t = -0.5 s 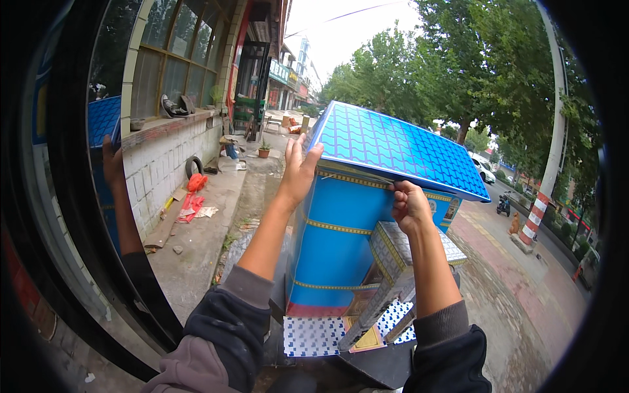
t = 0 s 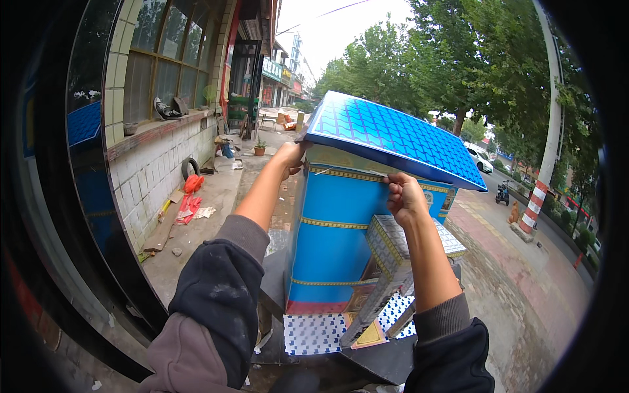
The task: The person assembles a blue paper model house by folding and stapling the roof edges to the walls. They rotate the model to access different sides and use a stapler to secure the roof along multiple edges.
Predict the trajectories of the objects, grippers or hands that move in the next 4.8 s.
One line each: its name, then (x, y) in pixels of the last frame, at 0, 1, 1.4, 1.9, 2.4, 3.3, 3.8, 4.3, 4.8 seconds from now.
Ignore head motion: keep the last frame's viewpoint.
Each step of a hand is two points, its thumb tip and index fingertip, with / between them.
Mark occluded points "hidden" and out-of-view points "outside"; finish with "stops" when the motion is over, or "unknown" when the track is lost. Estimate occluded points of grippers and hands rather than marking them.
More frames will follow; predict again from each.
blue paper model house: (362, 211) (366, 212) (369, 215) (382, 218) (385, 214) (348, 204) (347, 218) (368, 220) (382, 226)
left hand: (309, 143)/(304, 153) (307, 150)/(303, 161) (295, 140)/(288, 145) (366, 170)/(377, 184) (371, 173)/(382, 183) (381, 170)/(392, 183) (380, 170)/(391, 179) (378, 170)/(384, 185) (352, 163)/(355, 176)
right hand: (391, 174)/(387, 178) (391, 177)/(389, 180) (389, 177)/(385, 181) (389, 177)/(382, 182) (422, 167)/(431, 151) (394, 179)/(394, 168) (397, 175)/(394, 162) (403, 180)/(401, 166) (390, 180)/(393, 181)

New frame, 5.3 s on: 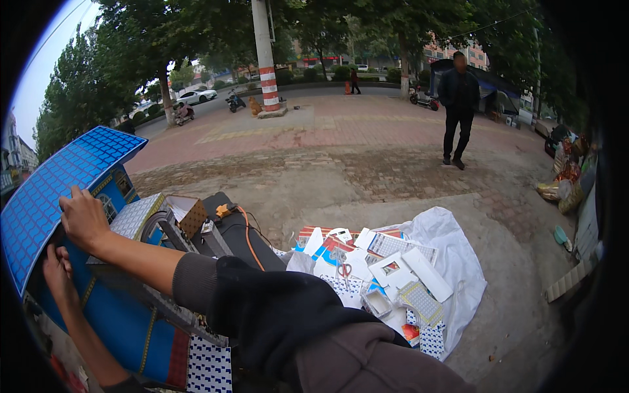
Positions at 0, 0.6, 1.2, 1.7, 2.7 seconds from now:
blue paper model house: (113, 263) (95, 274) (95, 276) (99, 247) (109, 224)
left hand: (50, 241)/(60, 249) (59, 229)/(71, 225) (62, 229)/(75, 233) (55, 223)/(60, 233) (45, 242)/(54, 252)
right hand: (67, 209)/(69, 208) (72, 194)/(75, 208) (78, 201)/(78, 213) (78, 203)/(76, 218) (192, 162)/(188, 166)

